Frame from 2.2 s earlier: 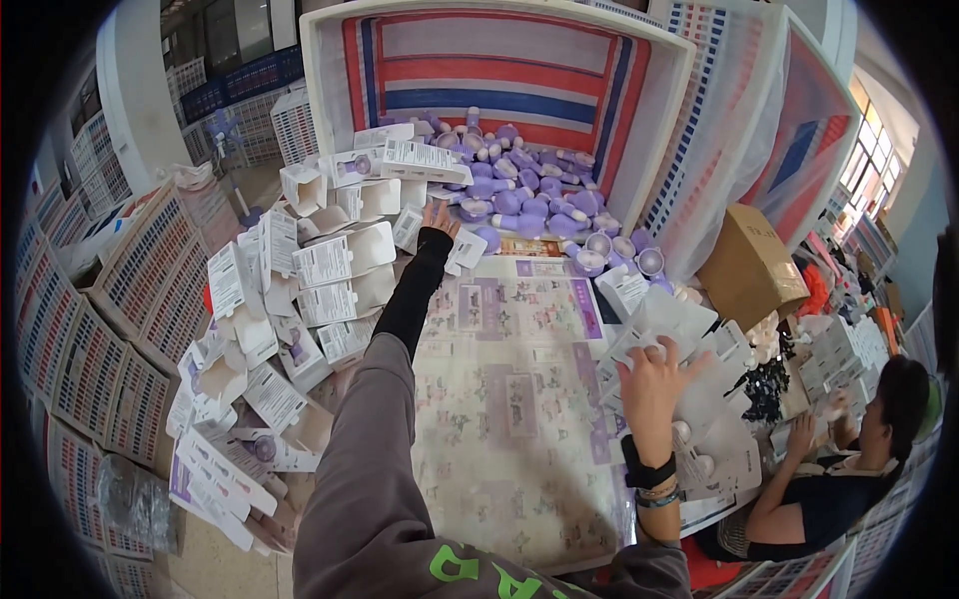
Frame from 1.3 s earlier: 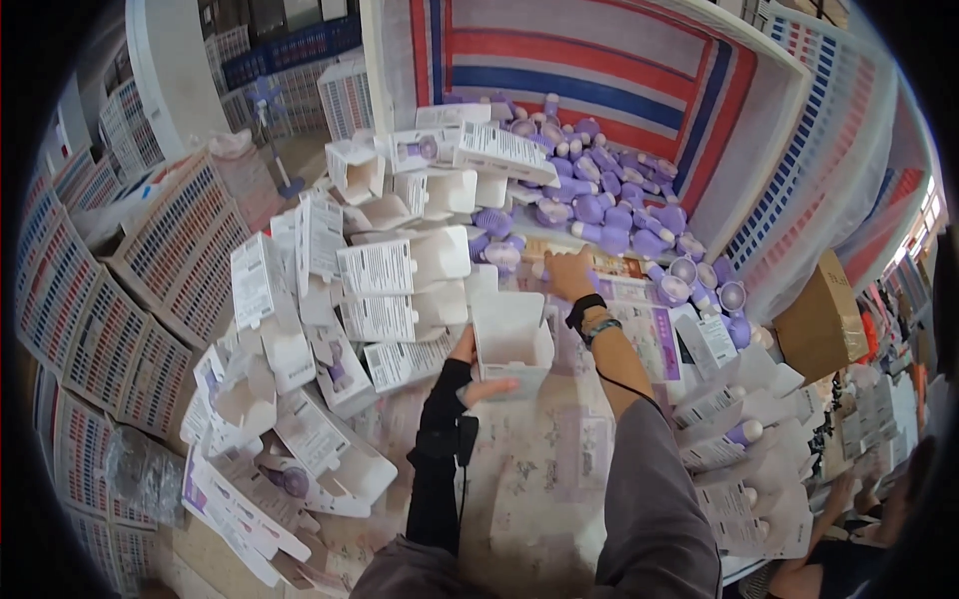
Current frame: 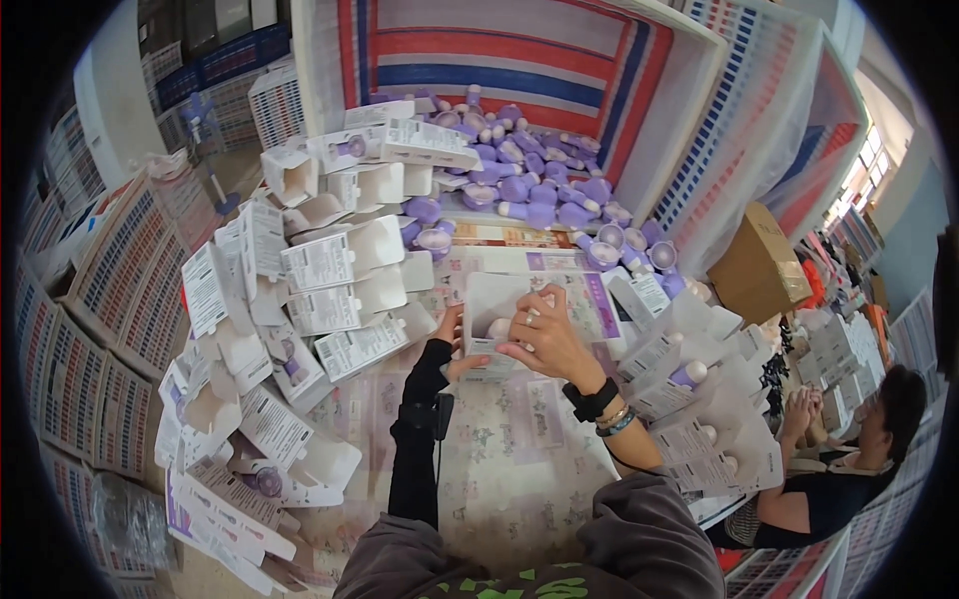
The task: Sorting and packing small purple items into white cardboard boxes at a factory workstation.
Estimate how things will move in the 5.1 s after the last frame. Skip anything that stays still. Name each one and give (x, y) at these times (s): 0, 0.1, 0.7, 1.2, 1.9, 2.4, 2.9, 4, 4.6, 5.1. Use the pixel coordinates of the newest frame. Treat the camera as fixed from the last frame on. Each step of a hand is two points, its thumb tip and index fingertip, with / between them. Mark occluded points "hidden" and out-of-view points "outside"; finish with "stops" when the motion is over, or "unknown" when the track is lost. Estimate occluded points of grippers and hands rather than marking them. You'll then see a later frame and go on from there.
white cardboard box: (496, 319) (504, 320) (651, 336) (651, 336) (651, 336) (651, 336) hidden hidden hidden hidden
white cardboard box: (367, 344) (367, 344) (367, 344) (329, 365) (490, 377) (513, 385) (575, 347) (657, 352) hidden hidden
purple handheld fan: hidden (599, 251) (591, 240) (537, 283) (530, 308) (514, 364) hidden hidden hidden hidden
purple handheld fan: hidden hidden hidden hidden hidden hidden hidden (550, 339) (598, 365) (620, 436)
white cardboard box: hidden hidden hidden hidden hidden hidden hidden hidden (415, 314) (459, 396)
white box with fan picture: hidden hidden hidden hidden hidden hidden hidden hidden (522, 294) (546, 298)
left hand: (492, 364)/(470, 308) (498, 358)/(475, 310) (549, 358)/(545, 326) (380, 348)/(372, 320) (507, 369)/(454, 343) (542, 380)/(475, 356) (526, 338)/(509, 290) (457, 286)/(452, 272) (495, 352)/(497, 337) (450, 349)/(481, 350)
right hand: (506, 342)/(520, 338) (537, 300)/(545, 298) (561, 233)/(577, 226) (527, 283)/(539, 264) (538, 301)/(581, 278) (521, 366)/(536, 335) (579, 349)/(580, 335) (539, 309)/(549, 292) (629, 345)/(638, 323) (645, 418)/(651, 396)

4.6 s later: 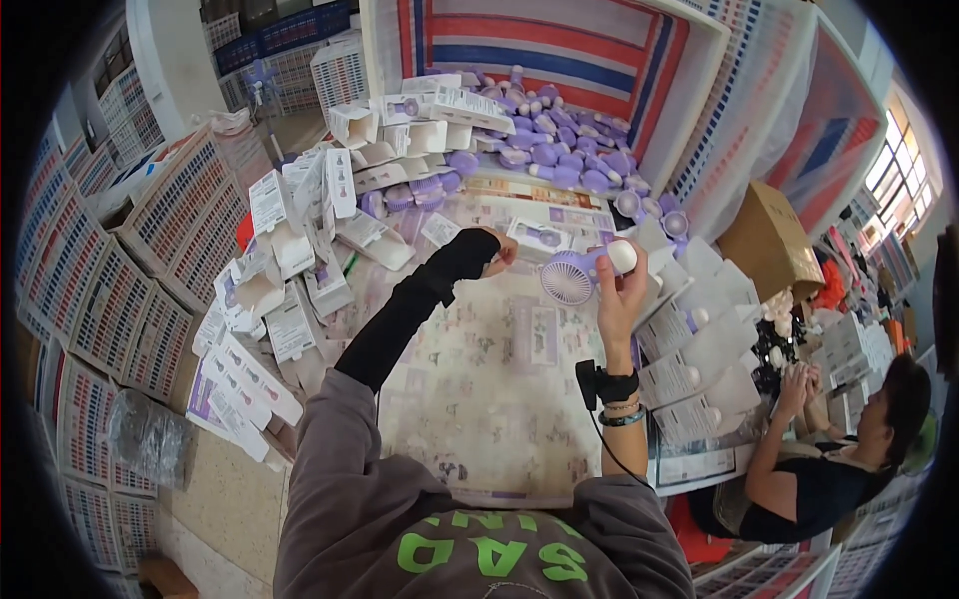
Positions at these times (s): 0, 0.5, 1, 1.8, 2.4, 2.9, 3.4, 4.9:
purple handheld fan: (581, 273) (601, 349) (580, 355) (470, 356) hidden hidden hidden hidden
white cardboard box: (444, 232) (474, 319) (501, 311) (477, 352) (630, 291) (626, 265) stops
white cardboard box: (294, 332) (294, 332) (294, 332) (294, 332) (290, 329) (407, 344) (426, 303) (436, 405)
left hand: (505, 271)/(509, 260) (472, 276)/(498, 279) (508, 326)/(524, 289) (498, 378)/(440, 343) (303, 347)/(287, 323) (380, 351)/(380, 332) (406, 286)/(409, 279) (475, 335)/(492, 327)
right hand: (607, 256)/(618, 243) (623, 332)/(632, 316) (619, 344)/(624, 328) (486, 354)/(478, 327) (614, 338)/(621, 323) (607, 306)/(625, 280) (442, 224)/(434, 198) (504, 397)/(497, 345)

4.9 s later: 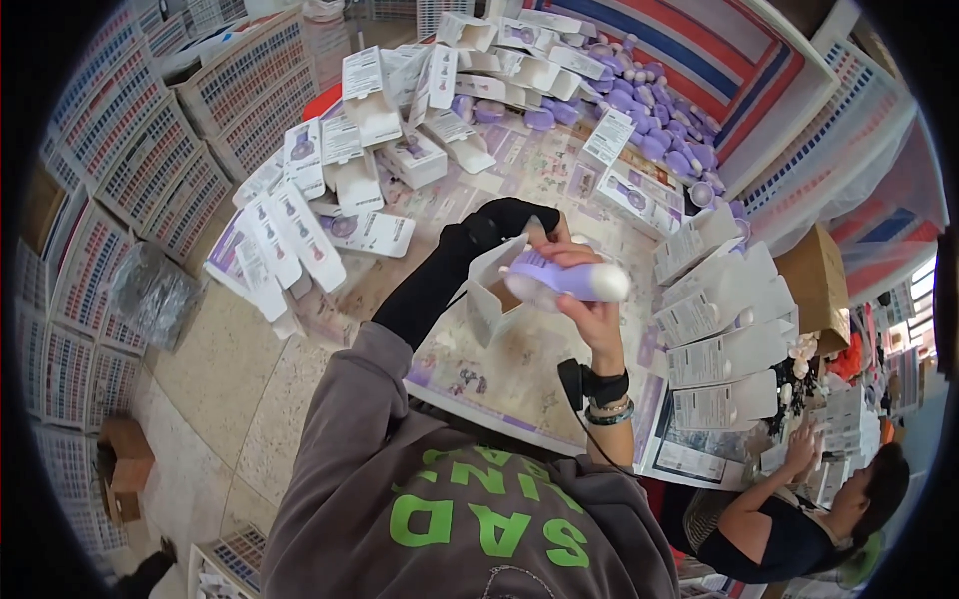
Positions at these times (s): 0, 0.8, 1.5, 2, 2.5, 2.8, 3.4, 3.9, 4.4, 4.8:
white cardboard box: (499, 291) (495, 315) (505, 301) (562, 298) (689, 331) (694, 299) stops
purple handheld fan: (566, 279) (535, 292) (514, 309) (558, 314) hidden hidden hidden hidden hidden hidden
purple handheld fan: (575, 243) (567, 253) (567, 253) (567, 253) (567, 253) (567, 253) (638, 228) (576, 224) (591, 250) (574, 285)
white cardboard box: (309, 237) (309, 237) (309, 237) (309, 237) (309, 237) (312, 259) (509, 236) (540, 334) (552, 314) (576, 302)
left hand: (546, 244)/(562, 244) (495, 345)/(473, 265) (500, 351)/(479, 274) (553, 342)/(549, 266) (385, 267)/(403, 243) (316, 246)/(338, 233) (493, 279)/(483, 229) (535, 341)/(515, 318) (574, 345)/(549, 281) (575, 335)/(552, 289)
right hand: (572, 301)/(578, 250) (530, 311)/(561, 263) (508, 342)/(534, 298) (552, 338)/(563, 319) (703, 341)/(713, 322) (624, 274)/(640, 255) (649, 242)/(659, 249) (594, 265)/(614, 259) (603, 295)/(600, 270) (578, 324)/(581, 297)

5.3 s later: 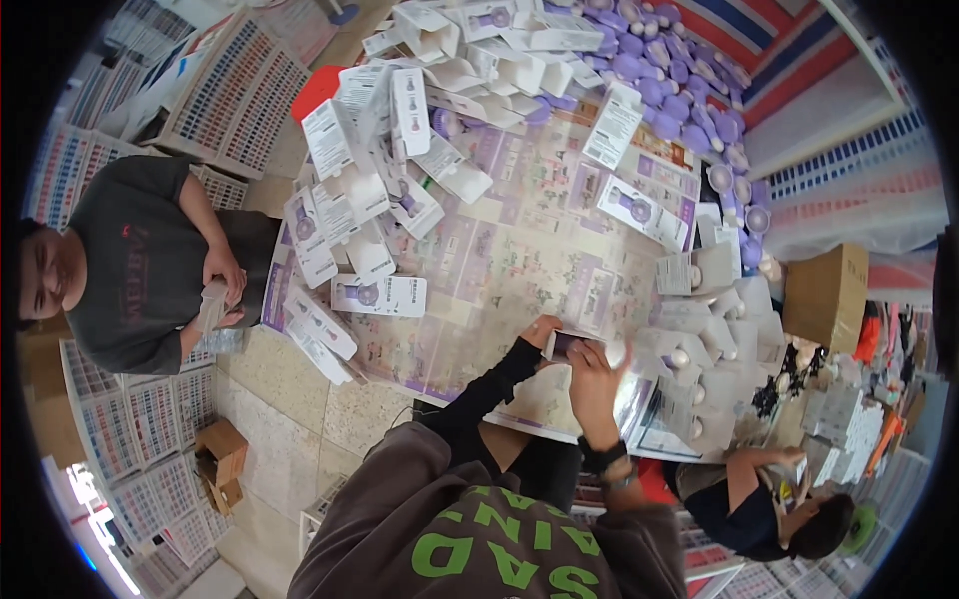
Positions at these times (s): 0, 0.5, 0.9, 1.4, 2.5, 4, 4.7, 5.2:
white cardboard box: (577, 349) (639, 316) hidden hidden hidden hidden hidden hidden
left hand: (571, 359)/(566, 326) (612, 337)/(604, 281) (389, 445)/(398, 435) (343, 425)/(353, 410) (259, 397)/(272, 394) (183, 201)/(192, 199) (274, 65)/(287, 60) (338, 8)/(346, 12)
right hand: (586, 369)/(582, 360) (630, 443)/(631, 430) (481, 550)/(496, 531) (405, 582)/(424, 575) (288, 517)/(298, 507) (166, 212)/(175, 197) (253, 177)/(266, 177) (293, 94)/(303, 100)

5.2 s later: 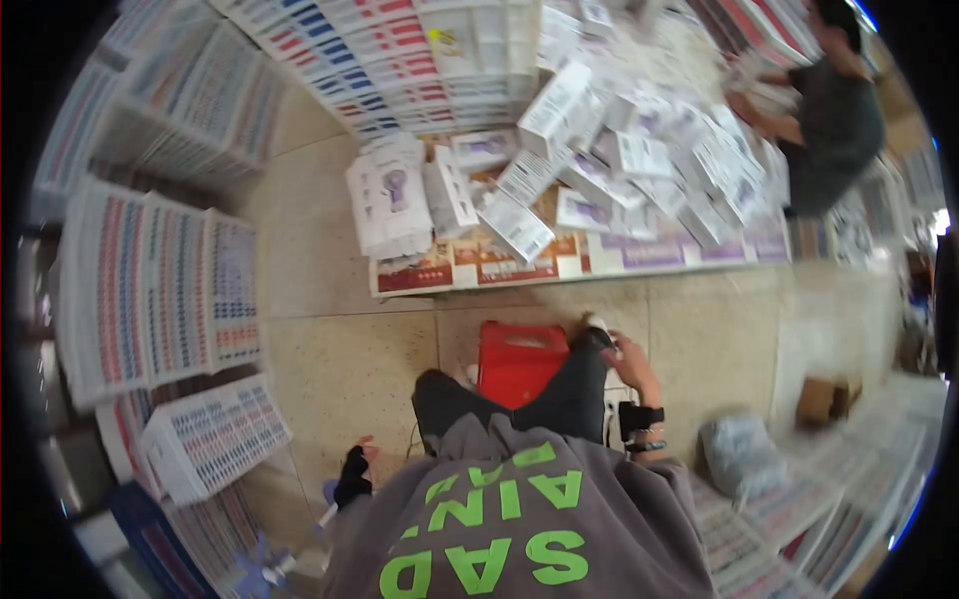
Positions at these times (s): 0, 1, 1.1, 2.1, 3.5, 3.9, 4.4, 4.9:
white cardboard box: hidden hidden hidden hidden (634, 131) (670, 101) (674, 72) (659, 35)
white cardboard box: hidden hidden hidden (582, 149) (619, 139) (640, 122) (611, 144) (617, 147)
left hand: (368, 444)/(368, 434) (457, 265)/(449, 263) (479, 258)/(473, 259) (656, 257)/(640, 226) (594, 183)/(589, 175) (643, 152)/(643, 144) (658, 144)/(667, 125) (649, 131)/(632, 105)
right hand: (607, 353)/(611, 332) (779, 194)/(774, 196) (778, 193)/(773, 190) (700, 252)/(722, 221) (651, 112)/(647, 106) (697, 67)/(692, 64) (637, 117)/(624, 102) (658, 109)/(641, 80)

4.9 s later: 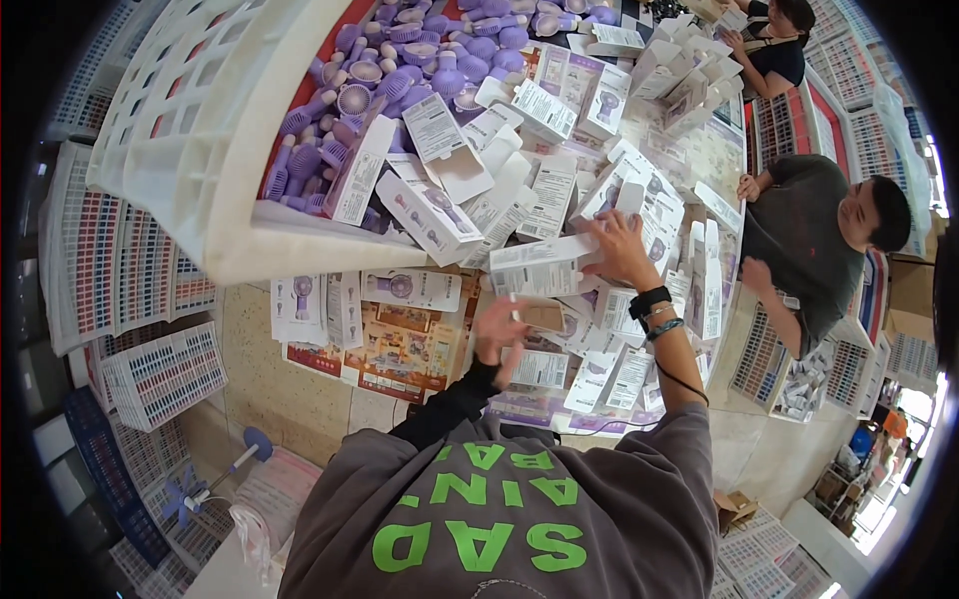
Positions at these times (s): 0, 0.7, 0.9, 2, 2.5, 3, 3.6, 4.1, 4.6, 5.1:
purple handheld fan: hidden (519, 270) (519, 270) (586, 145) (581, 146) (581, 146) hidden hidden hidden hidden
white cardboard box: hidden (503, 230) (504, 225) (525, 257) (518, 236) (611, 286) hidden hidden hidden hidden
white box with fan picture: (429, 214) (429, 214) (429, 214) (429, 214) (429, 214) (429, 214) (462, 231) hidden hidden hidden
white cardboard box: (445, 147) (445, 147) (445, 147) (445, 147) (445, 147) (445, 147) (445, 147) (489, 157) (500, 144) hidden
white cardboard box: (360, 171) (360, 171) (360, 171) (360, 171) (360, 171) (360, 171) (360, 171) (360, 171) (360, 171) (389, 152)
left hand: (521, 341)/(512, 311) (488, 264)/(480, 251) (490, 259)/(484, 246) (492, 279)/(489, 266) (491, 280)/(491, 270) (541, 231)/(537, 214) (480, 273)/(469, 267) (524, 268)/(505, 243) (533, 235)/(507, 190) (455, 179)/(390, 157)
right hand: (589, 266)/(586, 224) (554, 248)/(549, 241) (532, 247)/(524, 228) (602, 160)/(603, 138) (543, 247)/(524, 203) (615, 323)/(637, 283) (504, 185)/(533, 124) (489, 164)/(515, 117) (563, 155)/(574, 128) (517, 174)/(525, 175)

